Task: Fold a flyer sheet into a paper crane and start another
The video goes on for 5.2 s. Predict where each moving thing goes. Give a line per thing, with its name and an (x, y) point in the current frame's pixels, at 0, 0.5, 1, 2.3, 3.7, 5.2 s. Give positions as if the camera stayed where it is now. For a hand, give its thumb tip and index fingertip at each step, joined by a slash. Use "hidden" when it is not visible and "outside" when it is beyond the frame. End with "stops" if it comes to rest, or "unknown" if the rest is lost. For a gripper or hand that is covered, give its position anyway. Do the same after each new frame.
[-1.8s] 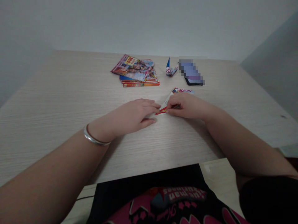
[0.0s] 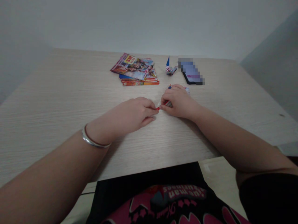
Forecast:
colorful folded flyer sheet: (166, 103) (166, 103) (166, 103) (168, 93) stops
right hand: (161, 106)/(162, 107) (160, 106)/(162, 107) (161, 106)/(162, 107) (171, 93)/(170, 83) (161, 104)/(172, 95) (182, 95)/(182, 93)

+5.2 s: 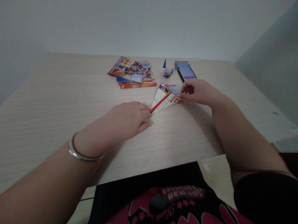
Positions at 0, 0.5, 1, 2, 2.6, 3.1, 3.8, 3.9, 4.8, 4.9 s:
colorful folded flyer sheet: (165, 98) (162, 98) (162, 99) (158, 92) (159, 99) (161, 107) (165, 104) (165, 103) (159, 103) (160, 103)
right hand: (179, 97)/(179, 95) (167, 107)/(161, 108) (165, 100)/(161, 102) (177, 94)/(174, 94) (166, 97)/(163, 99) (161, 101)/(163, 103) (168, 96)/(173, 98) (169, 96)/(173, 98) (164, 100)/(165, 101) (165, 98)/(167, 99)

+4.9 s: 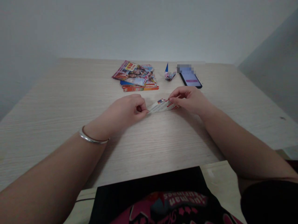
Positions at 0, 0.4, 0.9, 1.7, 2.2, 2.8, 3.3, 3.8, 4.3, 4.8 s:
colorful folded flyer sheet: (161, 105) (152, 113) (153, 113) (153, 113) (159, 112) (160, 107) (159, 99) (157, 100) (156, 109) (155, 111)
left hand: (145, 112)/(142, 115) (152, 113)/(156, 113) (149, 118)/(153, 104) (150, 126)/(150, 95) (145, 114)/(142, 114) (147, 105)/(145, 103) (146, 100)/(145, 98) (155, 112)/(155, 105) (154, 124)/(164, 117) (157, 130)/(162, 116)
right hand: (166, 101)/(168, 102) (168, 108)/(166, 109) (159, 114)/(157, 103) (166, 119)/(168, 112) (173, 118)/(175, 113) (171, 116)/(166, 107) (172, 108)/(169, 99) (172, 104)/(170, 96) (169, 107)/(166, 107) (168, 106)/(167, 106)

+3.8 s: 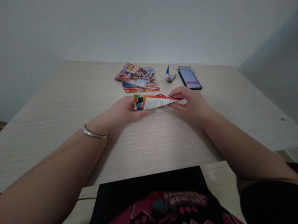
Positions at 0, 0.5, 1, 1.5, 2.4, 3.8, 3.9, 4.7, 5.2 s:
colorful folded flyer sheet: (155, 102) (154, 110) (153, 112) (153, 113) (154, 111) (150, 111) (151, 112) (155, 106) (153, 100)
left hand: (152, 113)/(153, 106) (152, 124)/(162, 118) (155, 130)/(160, 117) (153, 128)/(158, 119) (152, 124)/(158, 115) (154, 121)/(151, 86) (153, 122)/(154, 88) (151, 112)/(151, 97) (151, 107)/(149, 98)
right hand: (169, 106)/(167, 98) (167, 108)/(164, 109) (166, 107)/(165, 107) (164, 106)/(163, 106) (160, 103)/(157, 95) (158, 108)/(162, 105) (159, 110)/(161, 107) (162, 107)/(162, 98) (159, 107)/(154, 97)

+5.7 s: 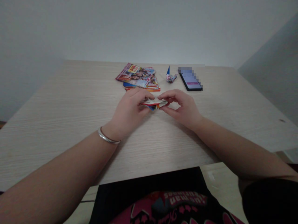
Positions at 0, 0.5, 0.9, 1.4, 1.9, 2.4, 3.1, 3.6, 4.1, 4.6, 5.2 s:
colorful folded flyer sheet: (155, 103) (155, 105) (158, 97) (160, 99) (159, 100) (156, 105) (156, 107) stops
left hand: (150, 105)/(154, 100) (154, 106)/(155, 102) (157, 105)/(157, 103) (158, 105)/(158, 102) (156, 104)/(155, 105) (154, 107)/(153, 109) (154, 109)/(152, 112) (154, 108)/(153, 111) (154, 109)/(154, 111) (155, 108)/(152, 113) (158, 109)/(152, 112)
right hand: (161, 107)/(157, 100) (160, 106)/(157, 103) (165, 100)/(162, 101) (164, 102)/(164, 101) (162, 104)/(161, 102) (158, 109)/(158, 106) (157, 110)/(159, 109) (158, 110)/(158, 112) (160, 108)/(159, 110) stops

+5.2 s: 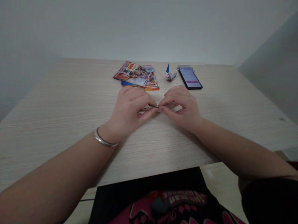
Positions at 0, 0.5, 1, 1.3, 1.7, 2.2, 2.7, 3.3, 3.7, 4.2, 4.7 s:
colorful folded flyer sheet: (157, 106) (158, 104) (159, 101) (159, 101) (162, 98) (159, 100) (160, 92) (160, 98) (159, 101) (158, 100) (159, 104)
left hand: (159, 107)/(153, 110) (160, 108)/(155, 110) (155, 104)/(151, 108) (155, 103)/(151, 108) (155, 105)/(154, 104) (156, 113)/(157, 97) (149, 104)/(155, 88) (145, 104)/(151, 92) (147, 105)/(152, 89) (152, 108)/(156, 89) (151, 115)/(160, 101)
right hand: (160, 106)/(159, 108) (161, 106)/(161, 108) (167, 103)/(167, 105) (167, 103)/(166, 104) (166, 105)/(166, 85) (169, 97)/(170, 80) (173, 94)/(174, 76) (171, 99)/(168, 84) (166, 108)/(162, 95) (169, 106)/(163, 101) (174, 103)/(170, 102)

